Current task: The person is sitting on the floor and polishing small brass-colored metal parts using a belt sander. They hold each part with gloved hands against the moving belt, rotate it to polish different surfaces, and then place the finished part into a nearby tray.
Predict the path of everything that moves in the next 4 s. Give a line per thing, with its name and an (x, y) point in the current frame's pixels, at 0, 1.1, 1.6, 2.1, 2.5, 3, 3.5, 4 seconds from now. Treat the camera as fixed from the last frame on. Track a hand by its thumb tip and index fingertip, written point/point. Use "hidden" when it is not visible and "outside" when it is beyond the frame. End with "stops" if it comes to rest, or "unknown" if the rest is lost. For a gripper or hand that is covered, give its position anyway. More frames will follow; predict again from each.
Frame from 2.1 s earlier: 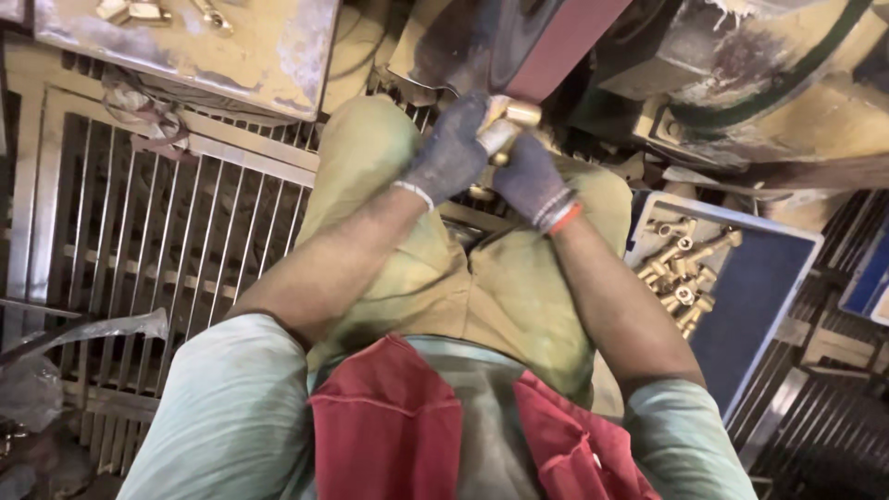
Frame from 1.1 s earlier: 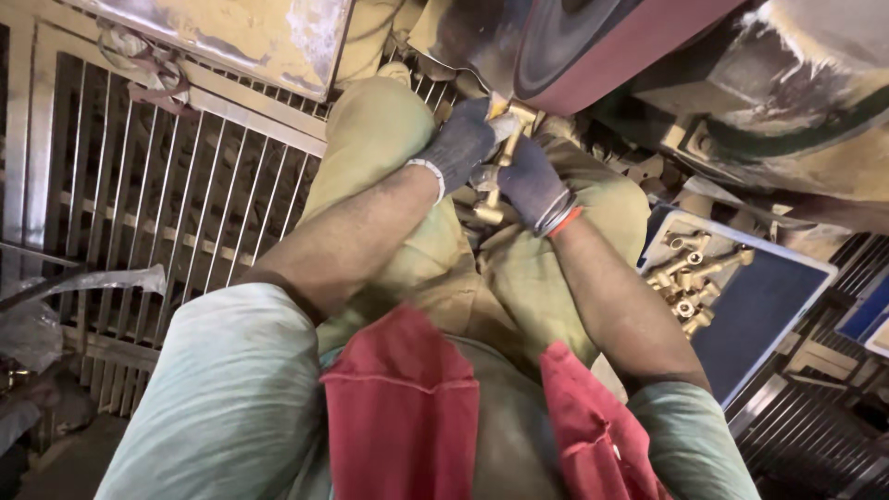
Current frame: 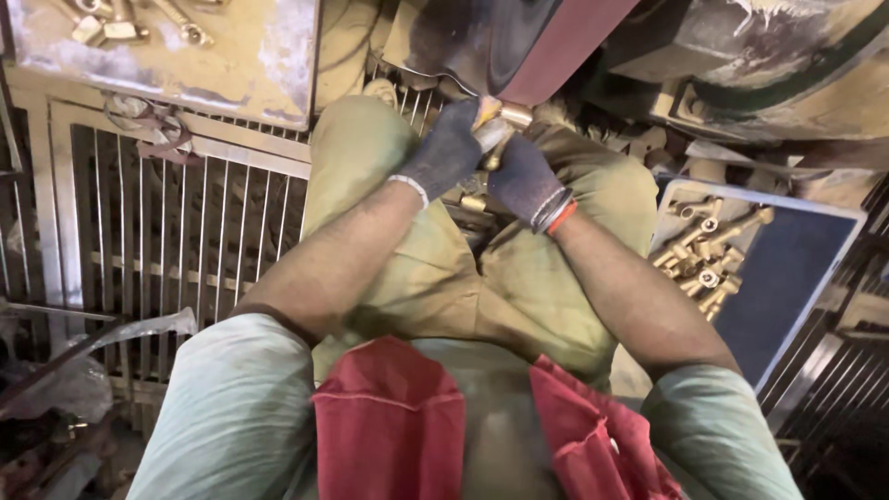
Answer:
brass pipe fitting: (495, 156) (549, 238) (520, 168) (477, 145) (477, 131) (499, 135) (486, 143) (482, 139)
left hand: (503, 124)/(497, 106) (528, 220)/(529, 158) (516, 159)/(532, 125) (489, 110)/(494, 105) (479, 97)/(488, 101) (505, 113)/(509, 97) (487, 112)/(490, 115) (480, 108)/(483, 89)
right hand: (473, 168)/(469, 140) (553, 249)/(522, 213) (498, 183)/(496, 154) (448, 169)/(445, 134) (460, 132)/(447, 118) (479, 156)/(484, 125) (460, 169)/(463, 137) (454, 168)/(456, 125)

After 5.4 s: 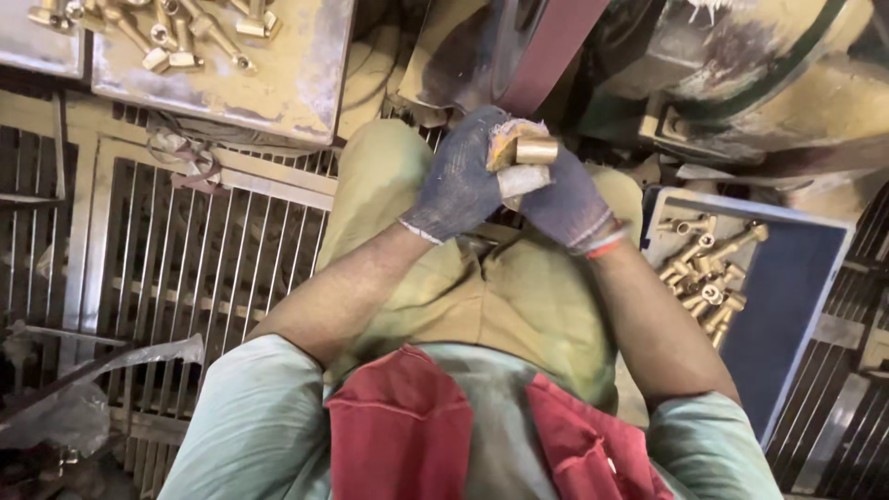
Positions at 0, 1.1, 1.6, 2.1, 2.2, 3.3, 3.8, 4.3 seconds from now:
brass pipe fitting: (528, 164) (498, 148) (491, 169) (492, 162) (498, 154) (518, 218) (572, 119) (527, 106)
left hand: (535, 180)/(533, 141) (497, 129)/(496, 113) (493, 130)/(497, 130) (496, 130)/(491, 117) (498, 130)/(494, 112) (496, 219)/(530, 178) (507, 149)/(510, 118) (488, 117)/(493, 116)
right hand: (493, 194)/(496, 146) (475, 167)/(484, 140) (473, 171)/(465, 147) (483, 173)/(480, 151) (488, 170)/(488, 149) (504, 263)/(508, 236) (567, 97)/(540, 113) (528, 80)/(519, 92)

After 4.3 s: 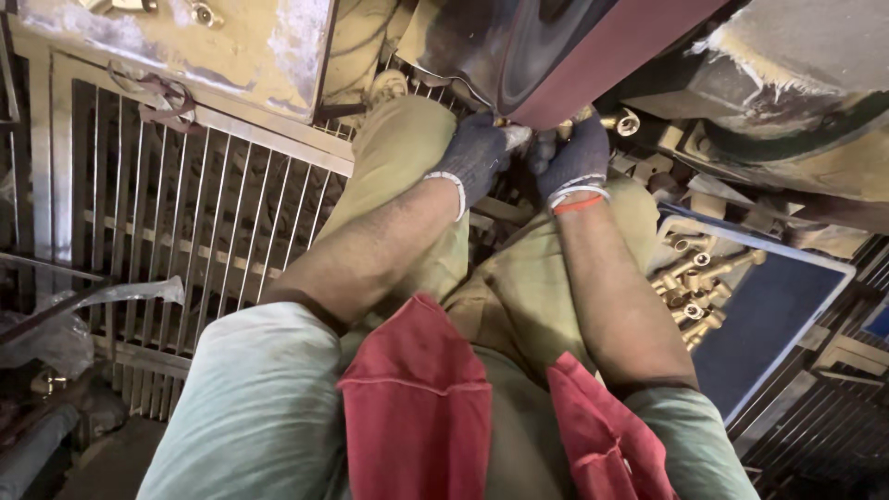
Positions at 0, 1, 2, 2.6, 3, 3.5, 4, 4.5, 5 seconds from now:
brass pipe fitting: (572, 122) (664, 257) (573, 118) (572, 141) (601, 276) (675, 271) (587, 124) (576, 123) (587, 158)
left hand: (528, 128)/(533, 127) (563, 263)/(574, 201) (528, 125)/(528, 123) (536, 125)/(539, 117) (577, 186)/(583, 159) (571, 269)/(596, 213) (535, 139)/(534, 136) (525, 125)/(525, 117) (539, 157)/(545, 138)
right hand: (578, 94)/(566, 106) (686, 267)/(628, 242) (596, 83)/(568, 101) (609, 126)/(574, 119) (639, 261)/(584, 254) (698, 281)/(650, 229) (613, 85)/(580, 96) (600, 90)/(574, 92) (632, 133)/(574, 132)

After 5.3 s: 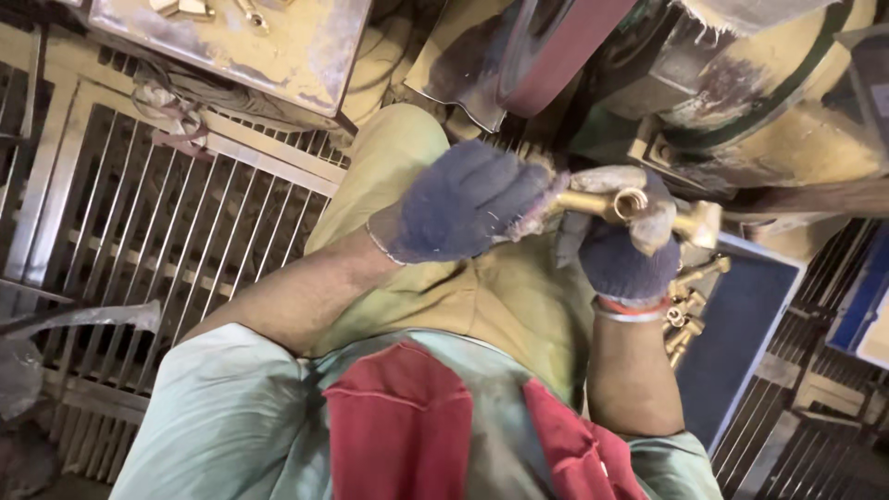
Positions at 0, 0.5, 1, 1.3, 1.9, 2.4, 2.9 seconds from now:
brass pipe fitting: (628, 207) (563, 121) (539, 123) (546, 124) (544, 153) (568, 198) outside
left hand: (537, 215)/(560, 166) (521, 142)/(514, 140) (505, 126)/(505, 127) (505, 129)/(505, 129) (504, 134)/(507, 130) (478, 208)/(512, 149) outside
right hand: (644, 191)/(594, 179) (575, 86)/(546, 118) (547, 92)/(534, 101) (552, 101)/(538, 103) (535, 126)/(527, 109) (567, 193)/(557, 163) (523, 203)/(510, 181)

